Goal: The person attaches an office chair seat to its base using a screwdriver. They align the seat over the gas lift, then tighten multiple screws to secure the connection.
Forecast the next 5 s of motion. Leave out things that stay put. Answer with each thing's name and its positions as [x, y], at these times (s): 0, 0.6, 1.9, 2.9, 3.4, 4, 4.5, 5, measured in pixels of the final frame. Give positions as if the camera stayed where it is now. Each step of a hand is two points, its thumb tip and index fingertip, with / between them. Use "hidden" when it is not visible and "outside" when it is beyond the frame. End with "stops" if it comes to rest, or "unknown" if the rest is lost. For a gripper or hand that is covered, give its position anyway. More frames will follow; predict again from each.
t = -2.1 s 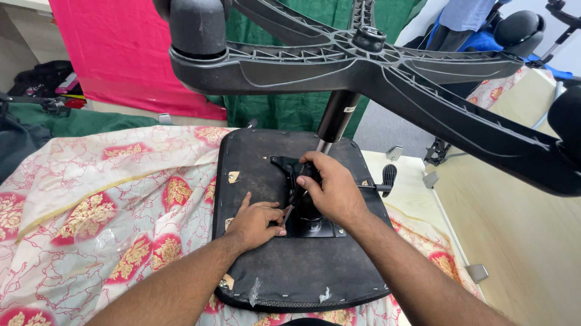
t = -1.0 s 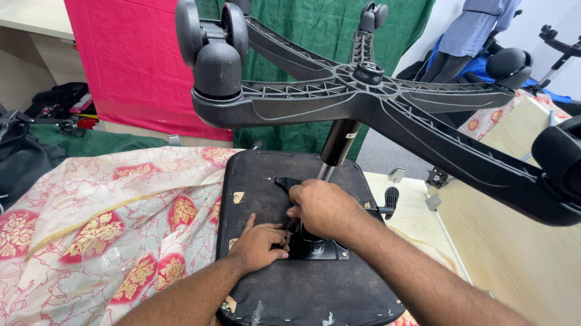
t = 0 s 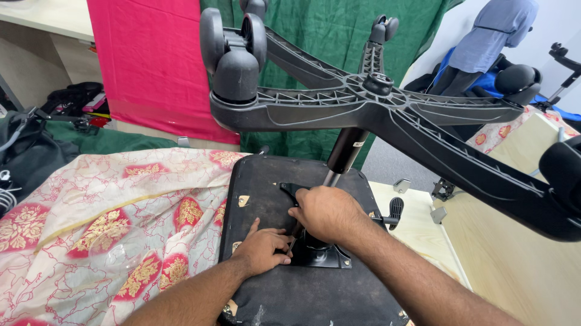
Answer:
black-handled screwdriver: [297, 226] [299, 227] [293, 260] [295, 258] [321, 248] [339, 240] [326, 236] [308, 228]
small silver screw: hidden hidden hidden hidden [280, 237] [280, 222] [249, 214] [246, 237]
left hand: [289, 263]/[287, 259] [289, 261]/[289, 256] [213, 208]/[222, 195] [206, 214]/[208, 204] [284, 241]/[285, 234] [282, 224]/[281, 220] [251, 214]/[249, 208] [248, 232]/[247, 227]
right hand: [293, 214]/[311, 208] [297, 224]/[305, 212] [305, 290]/[307, 261] [305, 289]/[308, 260] [335, 261]/[342, 246] [337, 247]/[349, 227] [320, 241]/[328, 216] [305, 234]/[312, 205]

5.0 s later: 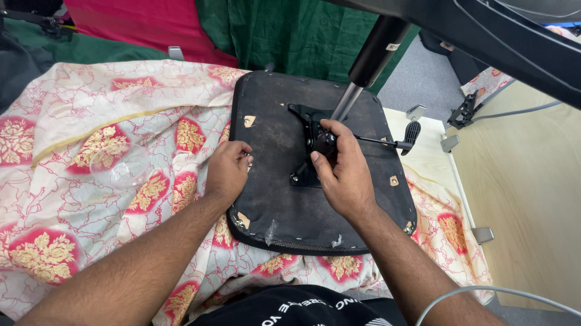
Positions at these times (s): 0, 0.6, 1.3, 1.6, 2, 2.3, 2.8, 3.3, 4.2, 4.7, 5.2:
black-handled screwdriver: [320, 148] [337, 132] [345, 124] [337, 118] [334, 107] [331, 90] [309, 75] [307, 75] [305, 74] stops
small silver screw: [249, 162] [277, 109] [289, 106] stops
left hand: [251, 157]/[250, 151] [276, 112]/[276, 106] [283, 102]/[291, 100] [285, 104]/[292, 104] [291, 106]/[292, 108] [291, 107]/[293, 104] stops
right hand: [316, 154]/[326, 122] [338, 134]/[353, 105] [345, 128]/[360, 101] [336, 120]/[350, 94] [331, 112]/[343, 85] [327, 95]/[341, 65] [310, 78]/[310, 48] [313, 77]/[320, 47] [309, 69]/[315, 52] [306, 57]/[312, 57] [308, 57]/[311, 62]

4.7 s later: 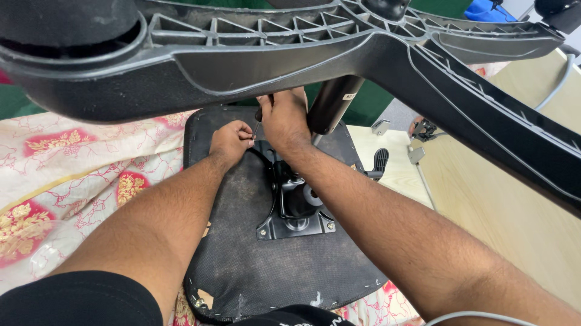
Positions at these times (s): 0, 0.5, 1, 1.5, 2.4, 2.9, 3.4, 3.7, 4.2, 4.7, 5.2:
right hand: [259, 93]/[267, 92] [263, 92]/[267, 96] [251, 90]/[256, 98] [244, 94]/[252, 96] [264, 89]/[259, 95] [255, 93]/[255, 101] [263, 91]/[255, 102] [256, 90]/[254, 104] [256, 90]/[253, 98] [258, 86]/[255, 94] [265, 83]/[257, 93]

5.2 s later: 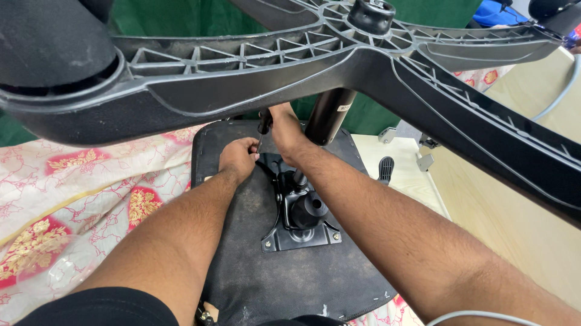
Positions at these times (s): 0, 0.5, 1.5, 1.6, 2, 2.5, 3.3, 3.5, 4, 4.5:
right hand: [268, 98]/[262, 108] [266, 95]/[261, 106] [262, 98]/[262, 105] [266, 95]/[262, 104] [257, 101]/[260, 106] [255, 106]/[262, 104] [267, 97]/[263, 102] [263, 101]/[265, 101] [265, 97]/[263, 103] [270, 96]/[263, 107]

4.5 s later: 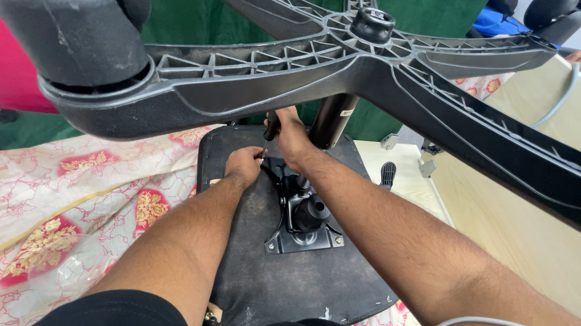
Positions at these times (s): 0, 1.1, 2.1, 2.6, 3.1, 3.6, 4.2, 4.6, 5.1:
left hand: [261, 160]/[265, 151] [263, 163]/[265, 150] [262, 163]/[267, 151] [263, 166]/[262, 151] [264, 168]/[264, 151] [263, 170]/[264, 150] stops
right hand: [276, 103]/[269, 113] [273, 102]/[268, 111] [278, 108]/[277, 109] [271, 107]/[271, 111] [269, 113]/[277, 113] [268, 112]/[273, 110] [266, 112]/[273, 115] [273, 110]/[270, 110] [273, 108]/[269, 114]

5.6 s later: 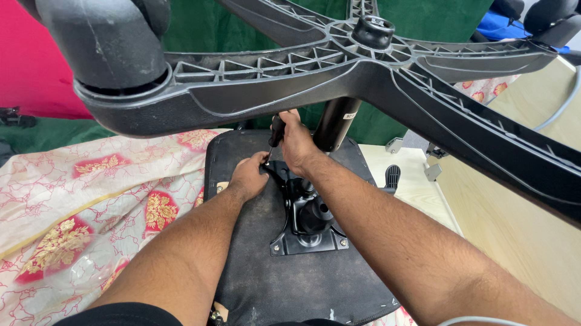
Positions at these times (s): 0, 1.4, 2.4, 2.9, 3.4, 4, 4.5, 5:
black-handled screwdriver: [275, 137] [275, 136] [274, 135] [273, 138] [271, 142] [268, 141] [266, 147] [287, 197]
left hand: [266, 177]/[265, 154] [267, 178]/[267, 151] [261, 177]/[267, 152] [260, 178]/[266, 151] [261, 177]/[264, 152] [261, 180]/[263, 151] [266, 191]/[262, 159] [270, 219]/[264, 192]
right hand: [281, 113]/[274, 114] [278, 113]/[273, 112] [280, 112]/[275, 111] [270, 111]/[273, 107] [266, 115]/[268, 106] [258, 127]/[270, 116] [253, 137]/[272, 129] [300, 213]/[316, 204]

